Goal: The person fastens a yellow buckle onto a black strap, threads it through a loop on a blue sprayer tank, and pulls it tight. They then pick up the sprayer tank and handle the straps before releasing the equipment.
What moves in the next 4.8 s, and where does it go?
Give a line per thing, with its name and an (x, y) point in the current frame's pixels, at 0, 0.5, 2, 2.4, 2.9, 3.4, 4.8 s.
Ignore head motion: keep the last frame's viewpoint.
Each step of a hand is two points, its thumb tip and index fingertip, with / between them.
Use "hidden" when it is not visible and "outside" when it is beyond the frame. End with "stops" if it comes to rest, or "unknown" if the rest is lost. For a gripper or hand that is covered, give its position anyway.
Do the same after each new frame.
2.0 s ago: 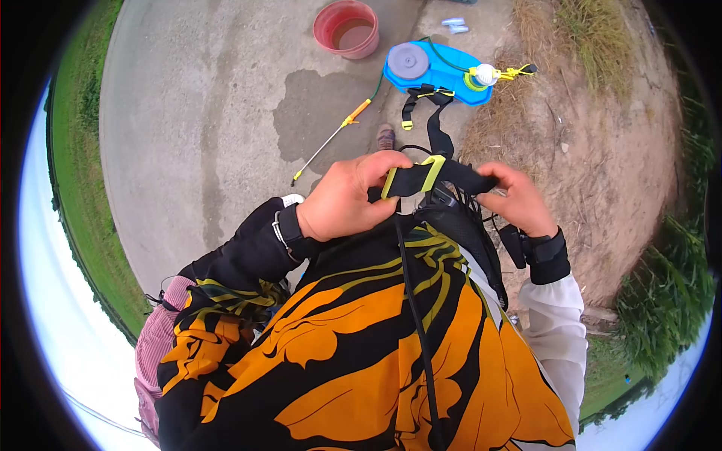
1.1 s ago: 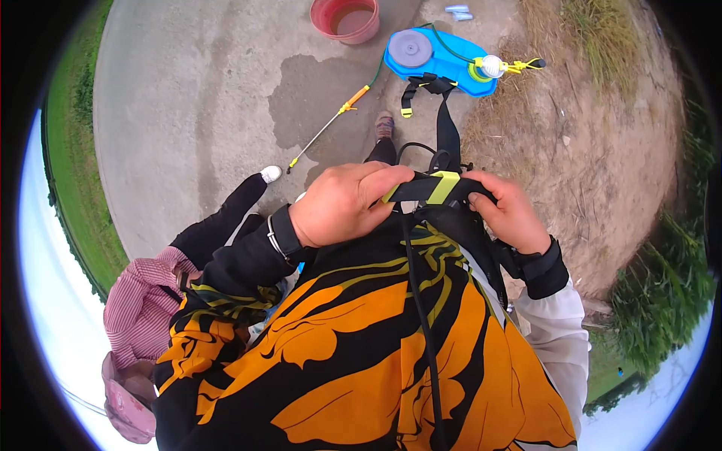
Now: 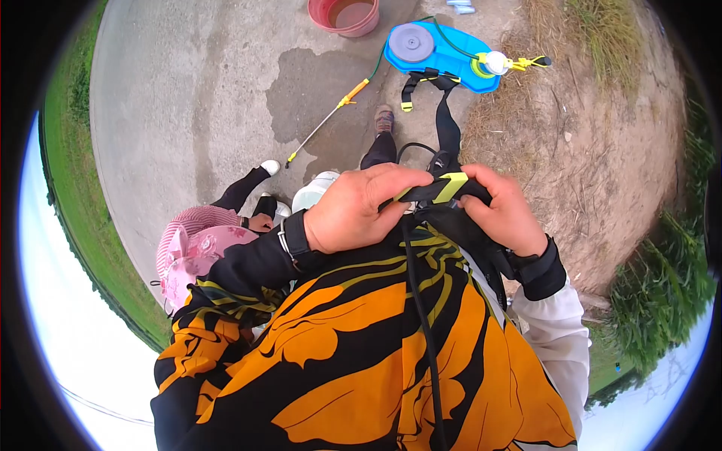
black strap with yellow buckle: (446, 187) (448, 181) (448, 186) (455, 164) (479, 137) (462, 160) (474, 139)
left hand: (403, 207)/(426, 179) (413, 208)/(433, 163) (414, 198)/(435, 162) (426, 196)/(435, 164) (461, 177)/(489, 170) (460, 225)/(475, 220) (424, 88)/(418, 74)
right hand: (462, 199)/(459, 182) (459, 194)/(458, 181) (481, 196)/(482, 200) (520, 164)/(525, 147) (514, 163)/(510, 153) (457, 177)/(457, 173) (484, 157)/(489, 145)

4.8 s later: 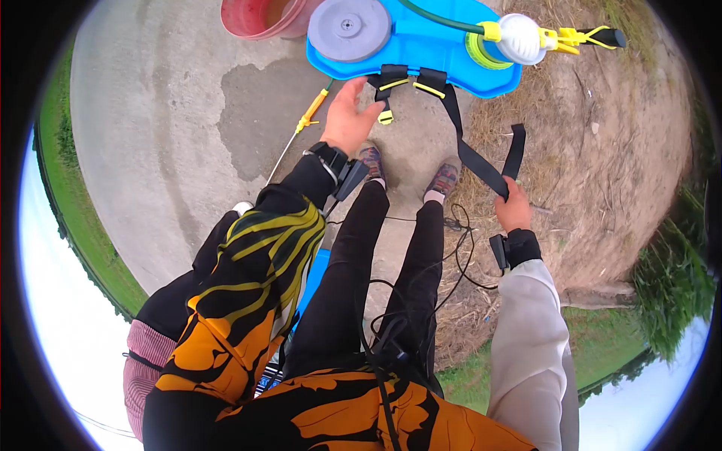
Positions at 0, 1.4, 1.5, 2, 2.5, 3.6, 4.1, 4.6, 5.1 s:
black strap with yellow buckle: (483, 169) (358, 164) (351, 166) (334, 150) (338, 166) (341, 185) (357, 170) (326, 160) (317, 141)
left hand: (381, 105)/(367, 80) (342, 180)/(338, 159) (335, 164)/(326, 149) (313, 150)/(300, 141) (303, 156)/(294, 148) (310, 257)/(314, 260) (299, 236)/(300, 238) (303, 222)/(300, 221) (305, 167)/(299, 154)
right hand: (500, 200)/(507, 178) (370, 145)/(362, 143) (365, 148)/(364, 147) (359, 120)/(356, 128) (385, 135)/(385, 136) (354, 129)/(348, 126) (362, 144)/(370, 144) (305, 210)/(290, 195) (309, 173)/(305, 163)

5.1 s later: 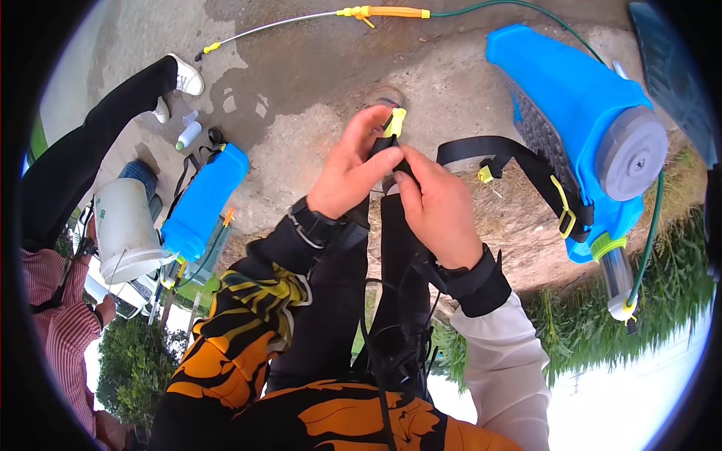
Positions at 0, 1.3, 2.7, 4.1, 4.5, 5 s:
blue backpack sprayer tank: (579, 130) (610, 107) (616, 112) (586, 127) stops
black strap with yellow buckle: (457, 150) (550, 111) (559, 129) (525, 121) (523, 108) (510, 134)
left hand: (396, 155)/(389, 109) (467, 48)/(461, 45) (497, 48)/(494, 51) (470, 46)/(463, 42) (470, 47)/(461, 43) (462, 47)/(454, 45)
right hand: (400, 177)/(403, 150) (651, 129)/(689, 112) (649, 118)/(690, 111) (548, 206)/(584, 187) (550, 142)/(539, 130) (511, 166)/(523, 156)

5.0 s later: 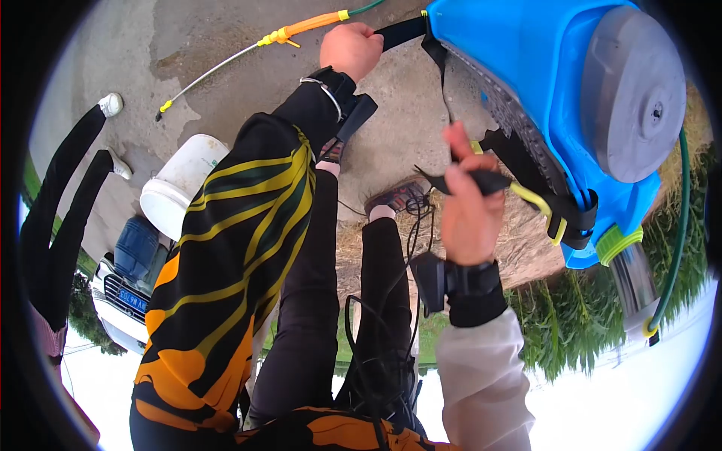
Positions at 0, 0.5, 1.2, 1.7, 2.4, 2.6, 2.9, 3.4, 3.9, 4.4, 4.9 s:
black strap with yellow buckle: (453, 126) (466, 139) (458, 140) (437, 173) (452, 287) (470, 293) (486, 315) (502, 353) (466, 345) (438, 286) (432, 271)
left hand: (378, 38)/(371, 38) (372, 33)/(367, 33) (367, 22)/(363, 22) (380, 29)/(374, 29) (398, 276)/(407, 251) (450, 319)/(442, 291) (478, 336)/(459, 334) (476, 367)/(459, 362) (446, 376)/(465, 342) (245, 370)/(240, 351) (221, 435)/(226, 427)
right hand: (447, 172)/(463, 154) (516, 198)/(497, 203) (538, 223)/(533, 246) (560, 360)/(561, 298) (494, 322)/(477, 234) (562, 265)/(531, 200) (591, 238)/(569, 199) (590, 288)/(580, 283) (555, 294)/(528, 260) (523, 302)/(497, 283) (522, 297)/(496, 277)

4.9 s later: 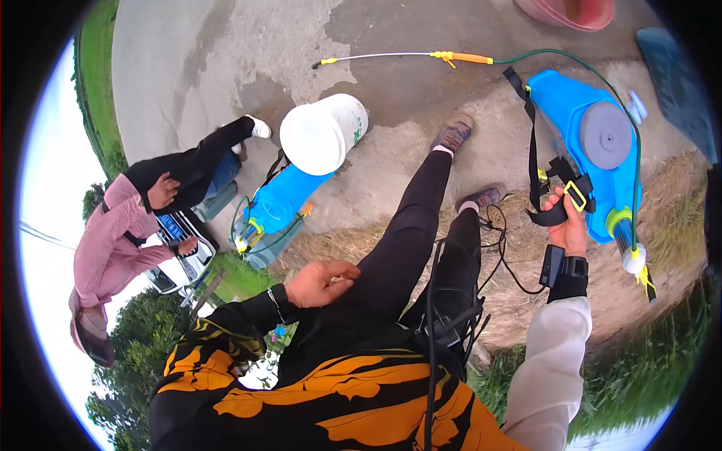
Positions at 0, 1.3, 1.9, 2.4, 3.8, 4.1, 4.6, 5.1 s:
blue backpack sprayer tank: (592, 152) (592, 152) (592, 152) (592, 152) (592, 152) (592, 152) (592, 152) (602, 165)
black strap with yellow buckle: (535, 180) (545, 205) (545, 206) (552, 214) (568, 183) (574, 207) (582, 217) (585, 228)
left hand: (348, 282)/(357, 275) (538, 211)/(536, 200) (540, 211)/(537, 200) (543, 223)/(539, 210) (567, 199)/(557, 186) (570, 223)/(559, 212) (579, 229)/(562, 217) (579, 237)/(565, 224)
right hand: (569, 196)/(559, 189) (568, 256)/(562, 243) (480, 384)/(473, 377) (414, 416)/(418, 412) (581, 199)/(566, 193) (591, 186)/(581, 173) (605, 199)/(596, 187) (608, 209)/(600, 196)

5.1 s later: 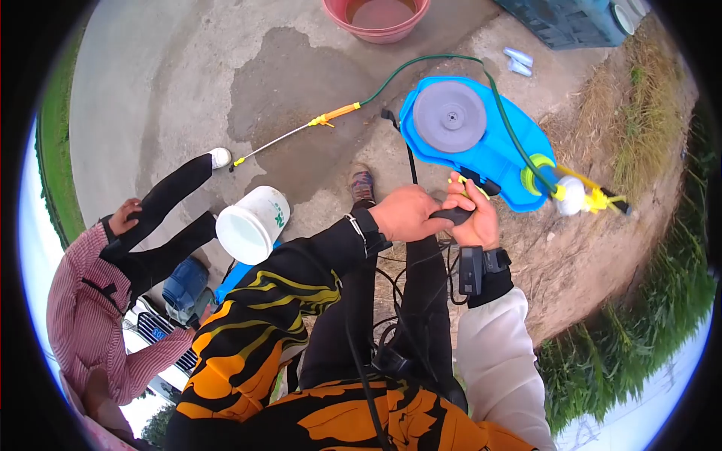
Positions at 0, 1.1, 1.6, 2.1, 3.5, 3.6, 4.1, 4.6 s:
blue backpack sprayer tank: (474, 141) (509, 263) outside hidden (483, 438) (504, 434) (527, 403) outside
black strap with yellow buckle: (451, 214) (473, 433) hidden hidden outside outside outside hidden
left hand: (446, 227)/(428, 223) (464, 445)/(451, 439) unknown
right hand: (470, 180)/(453, 175) (508, 392)/(483, 390) unknown

